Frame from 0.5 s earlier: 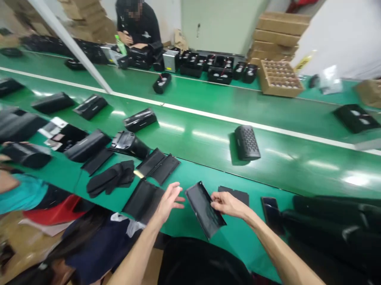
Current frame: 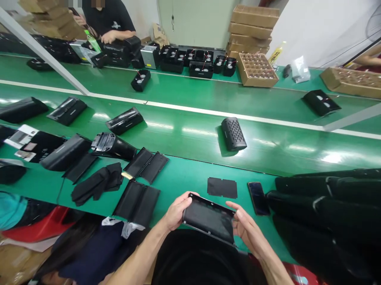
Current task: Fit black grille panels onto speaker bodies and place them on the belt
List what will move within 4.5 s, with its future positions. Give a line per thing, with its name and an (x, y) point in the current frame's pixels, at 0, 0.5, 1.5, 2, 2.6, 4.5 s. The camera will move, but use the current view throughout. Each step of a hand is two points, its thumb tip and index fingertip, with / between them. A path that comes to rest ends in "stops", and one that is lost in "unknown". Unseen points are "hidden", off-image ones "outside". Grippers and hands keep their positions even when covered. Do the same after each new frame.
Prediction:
black grille panel: (210, 219) (211, 222) (211, 230) (212, 233) (212, 232) (201, 204)
left hand: (193, 198)/(198, 197) (195, 204)/(195, 205) (192, 219)/(196, 205) (193, 228)/(196, 207) (192, 231)/(196, 209) (183, 225)/(192, 186)
right hand: (236, 208)/(225, 203) (229, 215)/(224, 208) (230, 224)/(223, 215) (230, 227)/(223, 217) (231, 230)/(225, 216) (230, 201)/(226, 208)

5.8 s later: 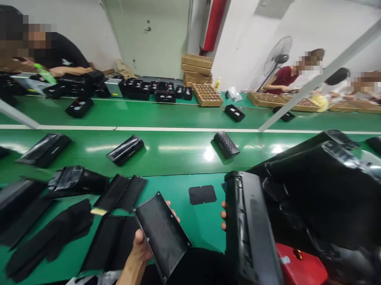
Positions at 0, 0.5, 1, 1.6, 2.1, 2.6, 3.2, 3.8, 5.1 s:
black grille panel: (162, 235) (163, 242) (175, 230) (177, 225) (187, 247) (187, 234) (200, 259) (200, 255) (188, 232)
black speaker body: (250, 230) (228, 232) (207, 233) (199, 233) (200, 233) (190, 217) (202, 238) (200, 240) (188, 234)
left hand: (134, 235)/(163, 203) (137, 241)/(171, 212) (168, 233)/(182, 210) (178, 227)/(188, 206) (182, 227)/(190, 205) (176, 211)/(179, 209) (177, 239)/(176, 207) (180, 221)/(179, 224) (178, 207)/(191, 217)

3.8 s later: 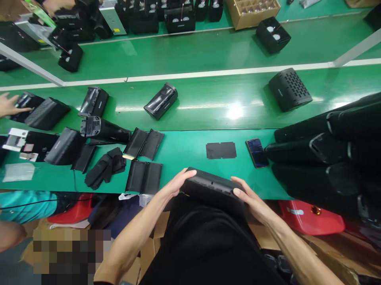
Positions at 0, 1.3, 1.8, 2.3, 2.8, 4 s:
black grille panel: (213, 198) (206, 180) (219, 206) (219, 205) (216, 199) (222, 140)
black speaker body: (214, 188) (205, 181) (218, 194) (219, 194) (216, 192) (221, 142)
left hand: (195, 171)/(195, 173) (195, 159)/(207, 169) (206, 186)/(209, 178) (193, 189)/(193, 177) (200, 178)/(197, 176) (182, 141)/(182, 143)
right hand: (234, 189)/(231, 180) (212, 190)/(211, 179) (238, 189)/(233, 174) (238, 196)/(238, 184) (232, 184)/(234, 184) (238, 143)/(236, 146)

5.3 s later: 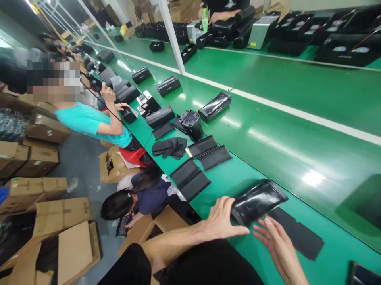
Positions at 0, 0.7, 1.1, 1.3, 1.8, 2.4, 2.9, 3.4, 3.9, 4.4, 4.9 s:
black grille panel: (214, 158) (217, 156) (219, 156) (232, 162) (274, 238) (272, 260) (274, 267) (276, 267) (275, 266) (274, 267) (272, 259)
glossy black speaker body: (257, 201) (289, 206) stops
left hand: (247, 232)/(236, 200) (218, 148)/(219, 148) (225, 143)/(224, 145) (224, 142)/(222, 145) (237, 191)/(228, 200) (245, 221)/(243, 219) (243, 229)/(245, 224) (245, 232)/(248, 225) (244, 236)/(247, 227) (242, 242)/(246, 229) (242, 228)/(244, 224)
right hand: (265, 218)/(264, 217) (275, 231)/(271, 230) (280, 237)/(274, 234) (273, 225)/(270, 217) (305, 258)/(297, 256) (307, 274)/(293, 257) (309, 280)/(294, 262) (310, 280)/(295, 262) (306, 277)/(294, 259) outside/(299, 268) (303, 273)/(291, 257)

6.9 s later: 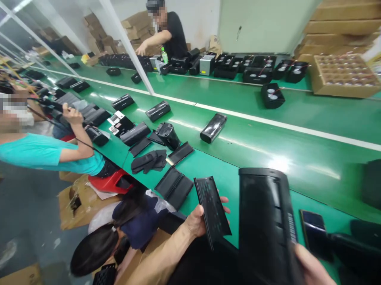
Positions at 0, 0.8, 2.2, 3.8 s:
black grille panel: (213, 210) (229, 207) (241, 247) (242, 269)
glossy black speaker body: (267, 226) (250, 220) (249, 233) (251, 251)
left hand: (201, 209)/(220, 196) (236, 221)/(241, 195) (226, 211)/(226, 196) (224, 232)/(222, 208)
right hand: (287, 234)/(254, 208) (248, 229)/(262, 197) (279, 260)/(274, 237) (281, 275)/(282, 254)

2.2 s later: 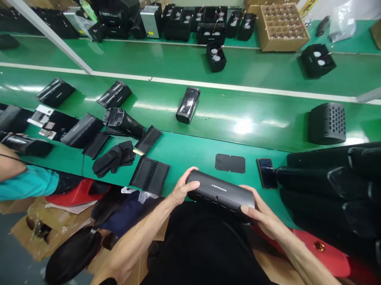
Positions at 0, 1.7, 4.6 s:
black grille panel: (218, 205) (219, 221) (257, 113)
glossy black speaker body: (220, 194) (222, 207) (253, 115)
left hand: (198, 184)/(198, 170) (199, 203)/(196, 181) (155, 131)/(151, 130)
right hand: (242, 206)/(239, 189) (244, 215)/(245, 198) unknown

